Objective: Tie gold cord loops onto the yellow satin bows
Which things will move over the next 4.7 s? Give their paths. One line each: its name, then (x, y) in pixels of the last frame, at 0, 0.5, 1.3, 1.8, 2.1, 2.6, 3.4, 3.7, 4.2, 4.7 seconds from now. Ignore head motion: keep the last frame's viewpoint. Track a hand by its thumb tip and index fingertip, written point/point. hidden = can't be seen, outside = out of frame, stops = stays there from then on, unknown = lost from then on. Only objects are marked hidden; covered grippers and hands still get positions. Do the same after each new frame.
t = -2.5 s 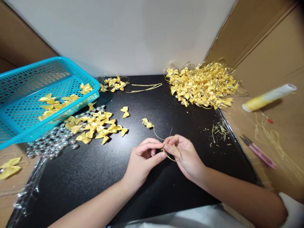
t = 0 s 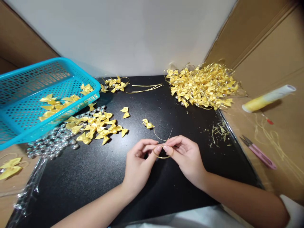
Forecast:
yellow satin bow with silver bell: (148, 124) (148, 124) (148, 124) (148, 124) (148, 124) (146, 113) (201, 114) (170, 126) (167, 144) (164, 137)
gold cord loop: (162, 153) (162, 153) (160, 153) (167, 151) (168, 152) (170, 163) (204, 186) (219, 151) (169, 110) (169, 141)
needle with gold thread: (162, 139) (162, 139) (162, 139) (162, 139) (162, 139) (160, 132) (181, 125) (185, 134) (169, 122) (170, 120)
left hand: (162, 148)/(157, 145) (161, 149)/(159, 142) (162, 148)/(161, 150) (145, 137)/(145, 135) (148, 126)/(145, 129) (145, 118)/(143, 121) (181, 111)/(176, 112) (163, 122)/(163, 121) (167, 142)/(163, 142) (166, 139)/(162, 139)
right hand: (164, 147)/(168, 149) (162, 150)/(166, 149) (163, 148)/(165, 150) (166, 144)/(170, 145) (168, 144)/(171, 145) (163, 161)/(166, 150) (188, 174)/(197, 166) (201, 154)/(201, 137) (165, 113)/(167, 105) (167, 136)/(173, 132)

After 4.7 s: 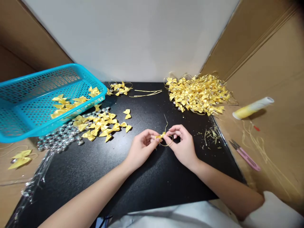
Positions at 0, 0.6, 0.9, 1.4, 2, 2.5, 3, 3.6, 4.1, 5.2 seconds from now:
gold cord loop: (165, 141) (165, 141) (165, 141) (164, 142) (164, 144) (164, 145) (162, 144) (162, 144) (164, 145) (166, 147)
right hand: (164, 136)/(170, 133) (164, 138)/(171, 135) (164, 138)/(170, 136) (163, 139)/(169, 137) (165, 139)/(169, 138) (164, 140)/(168, 138) (165, 139)/(168, 139) (165, 140)/(166, 141) (164, 140)/(160, 144) (165, 139)/(161, 143)

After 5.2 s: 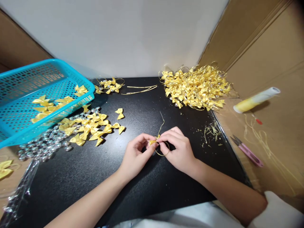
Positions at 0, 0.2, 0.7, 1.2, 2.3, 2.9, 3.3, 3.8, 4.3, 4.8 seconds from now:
gold cord loop: (162, 148) (162, 148) (159, 146) (158, 145) (160, 147) (159, 147) (159, 147) (154, 146) (157, 141) (155, 139)
left hand: (158, 144)/(156, 143) (159, 145)/(156, 143) (158, 144)/(155, 145) (156, 143)/(154, 145) (158, 145)/(154, 144) (158, 145)/(155, 146) (158, 147)/(155, 147) (154, 144)/(150, 146) (155, 144)/(150, 146) (153, 143)/(148, 144)
right hand: (161, 140)/(157, 145) (160, 140)/(156, 145) (160, 140)/(158, 144) (161, 140)/(160, 143) (161, 140)/(162, 142) (160, 141)/(161, 141) (160, 141)/(161, 142) (156, 148)/(153, 148) (159, 139)/(158, 143) (159, 141)/(159, 145)

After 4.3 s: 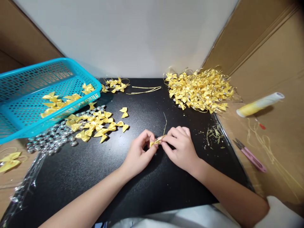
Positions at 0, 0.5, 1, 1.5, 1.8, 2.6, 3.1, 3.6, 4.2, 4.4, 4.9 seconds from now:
yellow satin bow with silver bell: (155, 142) (154, 140) (145, 135) (149, 139) (153, 142) (153, 140) (155, 142) (154, 143) (143, 135) (133, 129) (132, 127)
gold cord loop: (160, 141) (158, 138) (149, 136) (155, 143) hidden hidden hidden hidden (148, 142) (131, 131) (125, 129)
needle with gold thread: (166, 123) (166, 123) (153, 140) (156, 148) (158, 146) (158, 144) (159, 145) (160, 144) (151, 151) (147, 146) (151, 138)
left hand: (157, 143)/(153, 145) (155, 142)/(151, 143) (147, 136)/(142, 137) (149, 140)/(148, 143) (152, 145)/(153, 150) (152, 146)/(153, 151) (153, 146)/(155, 152) (153, 147)/(154, 151) (143, 137)/(142, 139) (135, 129)/(130, 131) (134, 127)/(126, 125)
right hand: (162, 139)/(161, 143) (162, 141)/(161, 145) (158, 149)/(161, 155) (156, 156)/(152, 154) (160, 145)/(154, 137) (161, 143)/(158, 140) (162, 142)/(160, 150) (162, 143)/(160, 150) (156, 159)/(157, 164) (156, 160)/(157, 164) (161, 149)/(163, 152)

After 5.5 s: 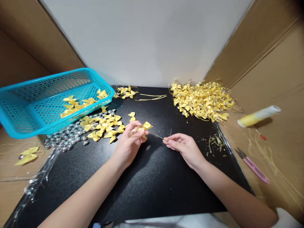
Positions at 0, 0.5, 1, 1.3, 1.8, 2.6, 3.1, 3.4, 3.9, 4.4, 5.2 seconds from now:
yellow satin bow with silver bell: (145, 128) (146, 132) (164, 156) (164, 149) (168, 157) (167, 152) (162, 147) (156, 136) (160, 148) (169, 158) (168, 158)
gold cord loop: (134, 132) (131, 135) (156, 159) (156, 154) (160, 160) (160, 153) (160, 138) (152, 130) (147, 147) (162, 162) (163, 164)
needle with gold thread: (161, 137) (162, 139) (177, 140) (180, 137) (178, 139) (186, 144) (179, 137) (166, 147) (171, 143) (181, 144) (177, 143)
left hand: (146, 131)/(139, 127) (145, 136)/(141, 128) (167, 159)/(167, 153) (165, 152)/(167, 148) (170, 160)/(173, 154) (170, 156)/(163, 153) (163, 147)/(165, 142) (157, 137)/(158, 129) (158, 151)/(161, 140) (170, 160)/(169, 156) (169, 162)/(172, 159)
right hand: (167, 141)/(168, 140) (168, 141)/(170, 137) (185, 126)/(187, 126) (192, 124)/(195, 125) (183, 126)/(185, 125) (189, 128)/(191, 127) (196, 123)/(197, 124) (180, 147)/(180, 146) (173, 136)/(176, 136) (190, 126)/(193, 127) (187, 127)/(190, 128)

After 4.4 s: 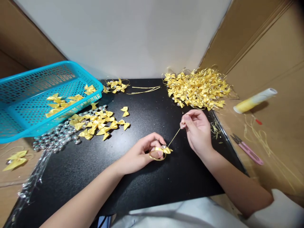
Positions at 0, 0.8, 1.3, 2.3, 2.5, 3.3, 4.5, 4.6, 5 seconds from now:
yellow satin bow with silver bell: (164, 150) (164, 150) (166, 148) (156, 130) (155, 129) (152, 128) (154, 129) (155, 130) (157, 132)
gold cord loop: (157, 155) (159, 156) (164, 152) (150, 127) (148, 128) (141, 125) (150, 133) stops
needle with gold thread: (175, 136) (171, 135) (162, 132) (175, 126) (168, 134) (162, 133) (172, 130) (170, 130) (166, 140)
left hand: (165, 152)/(164, 148) (165, 154)/(168, 151) (167, 153)/(171, 151) (158, 132)/(151, 129) (156, 131)/(154, 129) (150, 129)/(155, 121) (157, 132)/(157, 130) (158, 132)/(157, 130) (160, 136)/(159, 132)
right hand: (184, 116)/(187, 117) (181, 117)/(184, 118) (162, 119)/(166, 120) (187, 117)/(188, 117) (172, 132)/(172, 134) (168, 128)/(172, 134) (188, 119)/(189, 129) (183, 119)/(185, 131) (171, 127)/(172, 137)

